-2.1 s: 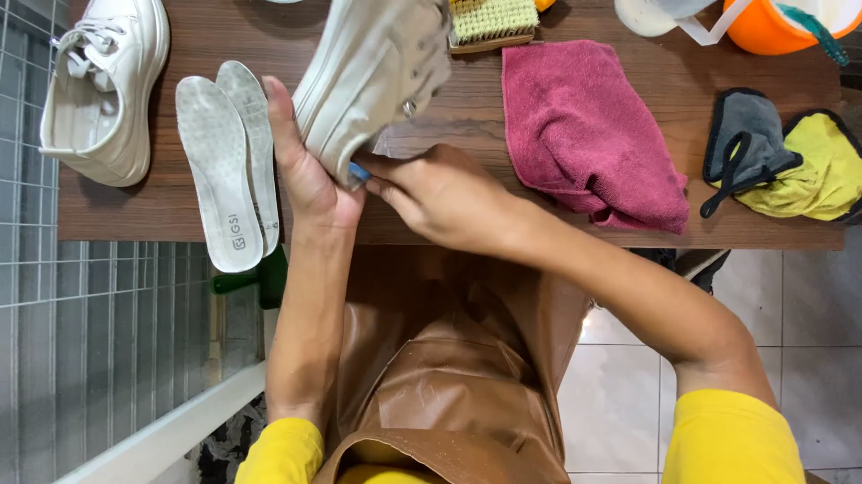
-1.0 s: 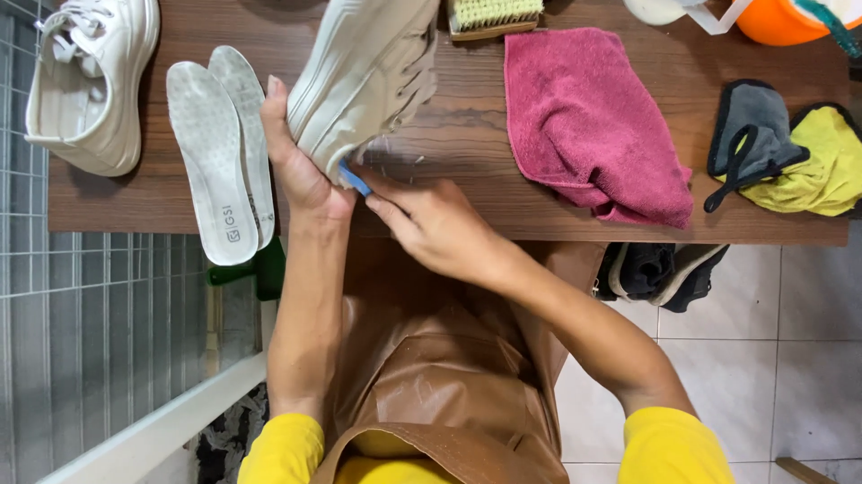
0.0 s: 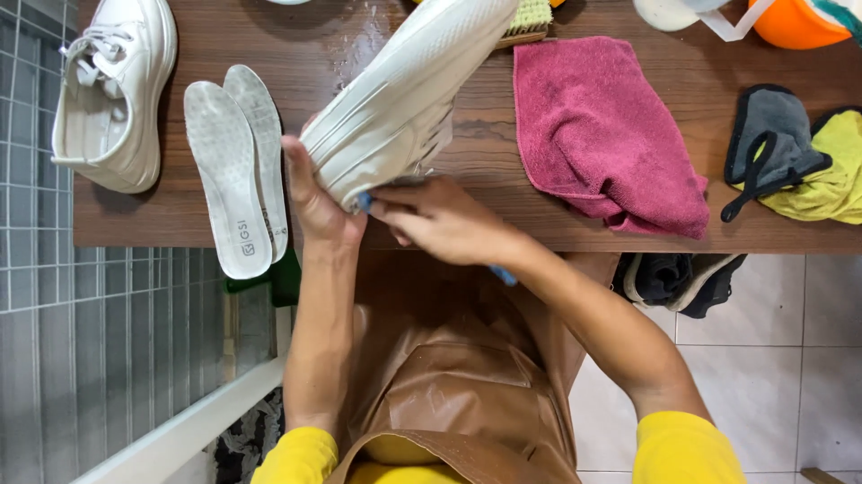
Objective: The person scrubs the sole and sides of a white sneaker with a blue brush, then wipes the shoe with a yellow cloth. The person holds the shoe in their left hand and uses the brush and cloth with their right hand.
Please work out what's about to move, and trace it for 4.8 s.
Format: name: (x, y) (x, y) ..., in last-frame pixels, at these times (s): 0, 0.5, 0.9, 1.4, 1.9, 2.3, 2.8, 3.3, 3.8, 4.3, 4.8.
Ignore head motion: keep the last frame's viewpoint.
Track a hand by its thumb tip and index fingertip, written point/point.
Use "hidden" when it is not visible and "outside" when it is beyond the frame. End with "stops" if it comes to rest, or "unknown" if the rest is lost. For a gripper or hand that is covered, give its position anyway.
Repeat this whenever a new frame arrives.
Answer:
white sneaker: (397, 94) (393, 84) (402, 87) (399, 84) (406, 81) (380, 88) (395, 80) (401, 95) (345, 92) (328, 96) (288, 90)
blue long-handled brush: (393, 212) (374, 197) (375, 204) (377, 200) (391, 193) (426, 177) (389, 197) (421, 201) (393, 207) (451, 194) (415, 186)
left hand: (281, 132)/(334, 99) (308, 126)/(306, 92) (311, 139)/(303, 102) (296, 137)/(292, 99) (310, 139)/(298, 101) (296, 133)/(290, 99) (313, 132)/(286, 97) (298, 136)/(318, 106) (260, 128)/(314, 78) (264, 130)/(312, 84) (246, 143)/(297, 86)
right hand: (372, 210)/(383, 234) (388, 197)/(361, 188) (388, 210)/(402, 251) (387, 213)/(398, 251) (404, 203)/(410, 241) (436, 181)/(420, 152) (394, 213)/(395, 237) (409, 210)/(379, 183) (379, 207)/(365, 208) (392, 191)/(385, 149) (378, 185)/(363, 171)

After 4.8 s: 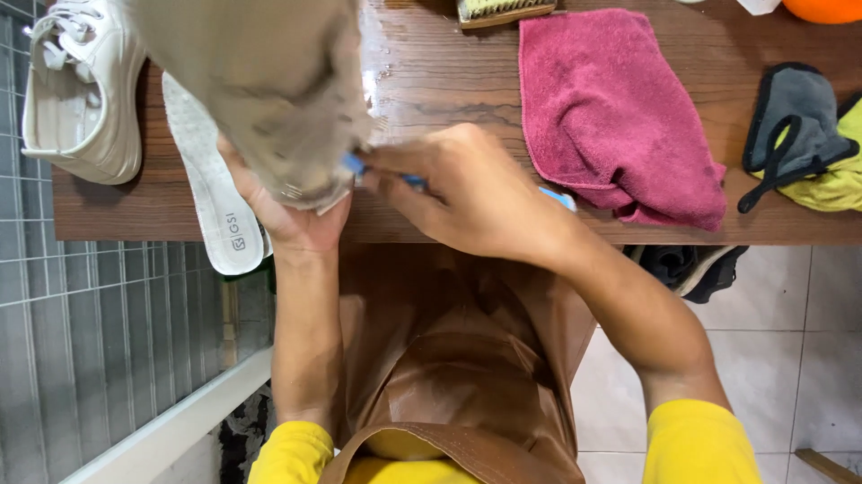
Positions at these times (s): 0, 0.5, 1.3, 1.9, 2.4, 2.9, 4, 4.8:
white sneaker: (269, 74) (308, 82) (372, 92) (341, 88) (302, 72) (328, 67) (324, 67) (387, 83)
blue long-handled brush: (411, 179) (389, 188) (531, 172) (356, 199) (393, 182) (435, 106) (416, 157) (513, 206)
left hand: (224, 134)/(280, 68) (220, 128)/(278, 60) (237, 122)/(275, 94) (208, 109)/(283, 98) (208, 112)/(262, 55) (241, 104)/(289, 59) (226, 119)/(290, 58) (274, 109)/(313, 86)
right hand: (369, 179)/(354, 163) (353, 197)/(345, 204) (389, 184)/(386, 175) (360, 214)/(335, 184) (368, 195)/(322, 161) (421, 106)/(422, 122) (397, 154)/(352, 134) (390, 207)/(402, 207)

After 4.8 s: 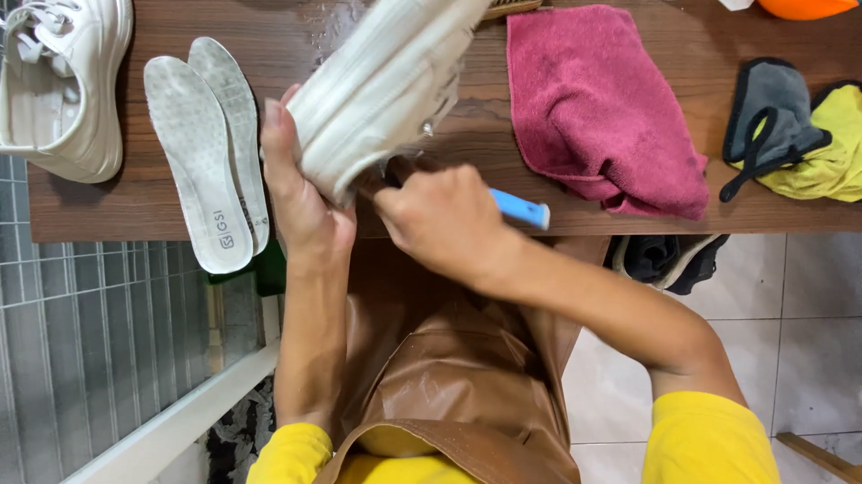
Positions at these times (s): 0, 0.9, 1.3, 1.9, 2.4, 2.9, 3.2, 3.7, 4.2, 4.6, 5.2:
white sneaker: (380, 83) (348, 79) (328, 78) (377, 76) (390, 81) (420, 78) (426, 79) (443, 81) (446, 73) (438, 78) (378, 86)
blue long-handled brush: (505, 204) (420, 151) (401, 158) (396, 189) (423, 182) (492, 251) (515, 242) (372, 213) (374, 212) (402, 238) (400, 195)
left hand: (267, 109)/(304, 87) (249, 114)/(309, 90) (232, 115)/(278, 65) (253, 106)/(308, 87) (246, 111)/(294, 86) (267, 119)/(297, 89) (275, 121)/(309, 89) (272, 133)/(286, 88) (283, 129)/(296, 95) (270, 129)/(288, 93) (248, 142)/(296, 110)
right hand: (383, 208)/(395, 208) (401, 155)/(431, 189) (377, 163)/(410, 192) (383, 198)/(368, 165) (392, 174)/(395, 170) (356, 215)/(366, 216) (381, 207)/(375, 195) (376, 213)/(379, 238) (379, 218)/(368, 225) (378, 224)/(371, 236) (414, 191)/(409, 225)

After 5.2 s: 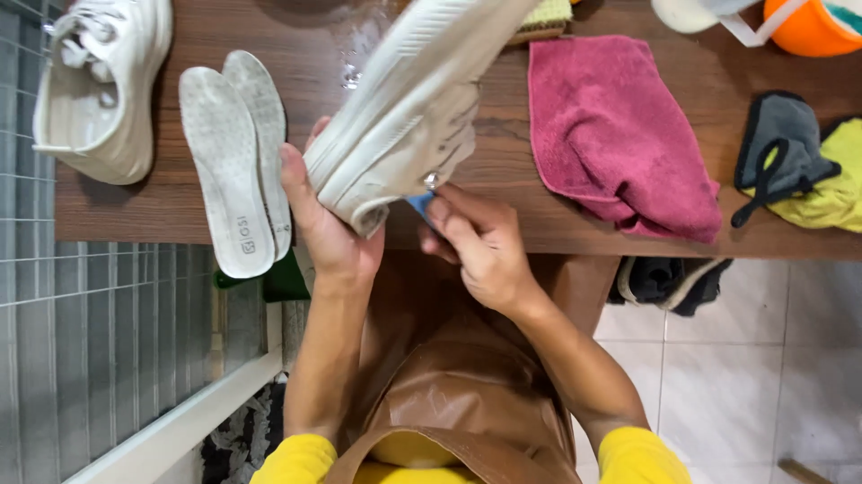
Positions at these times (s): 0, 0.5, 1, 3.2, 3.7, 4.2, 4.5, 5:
white sneaker: (407, 101) (338, 92) (379, 144) (268, 186) (265, 139) (317, 92) (384, 122) (369, 126)
blue long-handled brush: (423, 206) (461, 197) (415, 207) hidden (434, 21) (493, 266) (500, 205) (437, 196)
left hand: (281, 148)/(326, 120) (325, 211)/(307, 125) (217, 124)/(306, 83) (116, 186)/(215, 125) (109, 170)/(191, 79) (152, 102)/(234, 51) (207, 116)/(328, 63) (223, 120)/(281, 54)
right hand: (437, 203)/(430, 235) (419, 188)/(422, 195) (407, 222)/(399, 224) unknown

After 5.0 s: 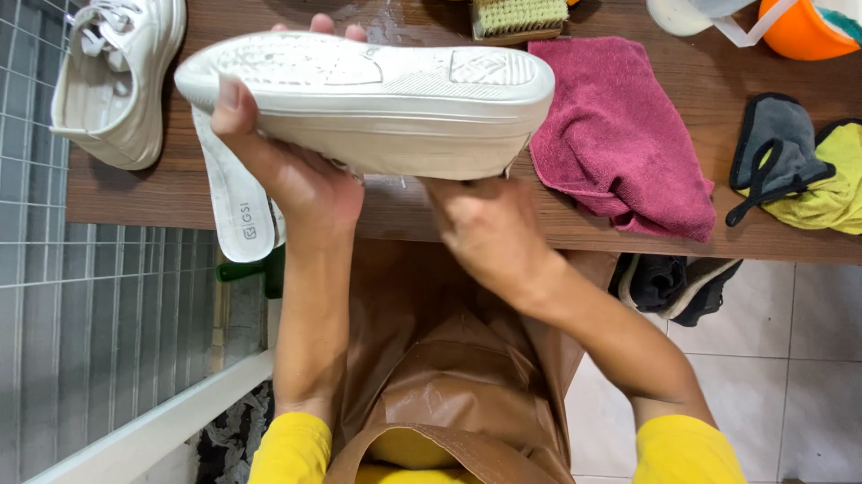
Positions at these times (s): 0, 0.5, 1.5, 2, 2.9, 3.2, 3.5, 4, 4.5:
white sneaker: (370, 105) (354, 93) (322, 81) (313, 70) (306, 61) (288, 62) (297, 64) (308, 74) (330, 70)
blue long-handled brush: (436, 180) (384, 172) (347, 163) (342, 161) (347, 177) (342, 188) (345, 191) (379, 164) (385, 161)
left hand: (231, 90)/(289, 35) (195, 39)/(297, 0) (145, 69)/outside (129, 45)/outside (108, 13)/outside (95, 15)/outside (100, 26)/outside (94, 44)/outside (129, 11)/outside
right hand: (437, 192)/(421, 170) (424, 214)/(380, 164) (379, 187)/(353, 151) (381, 188)/(349, 148) (388, 203)/(359, 165) (388, 210)/(356, 175) (383, 217)/(359, 179) (412, 185)/(390, 156) (374, 179)/(384, 191)

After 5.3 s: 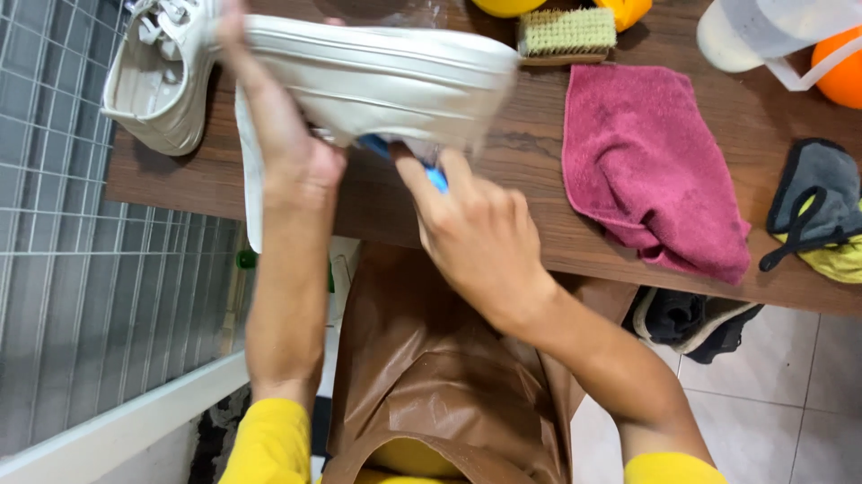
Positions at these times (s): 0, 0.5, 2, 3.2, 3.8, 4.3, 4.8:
blue long-handled brush: (393, 153) (401, 164) (405, 165) (413, 186) (425, 180) (433, 181) (441, 177)
left hand: (209, 33)/outside (213, 12)/outside (238, 46)/(263, 9) (218, 29)/outside (215, 53)/outside (208, 34)/outside (202, 53)/outside
right hand: (436, 191)/(402, 152) (460, 210)/(417, 168) (459, 213)/(423, 171) (470, 231)/(441, 201) (485, 237)/(442, 185) (485, 234)/(451, 185) (478, 206)/(460, 175)

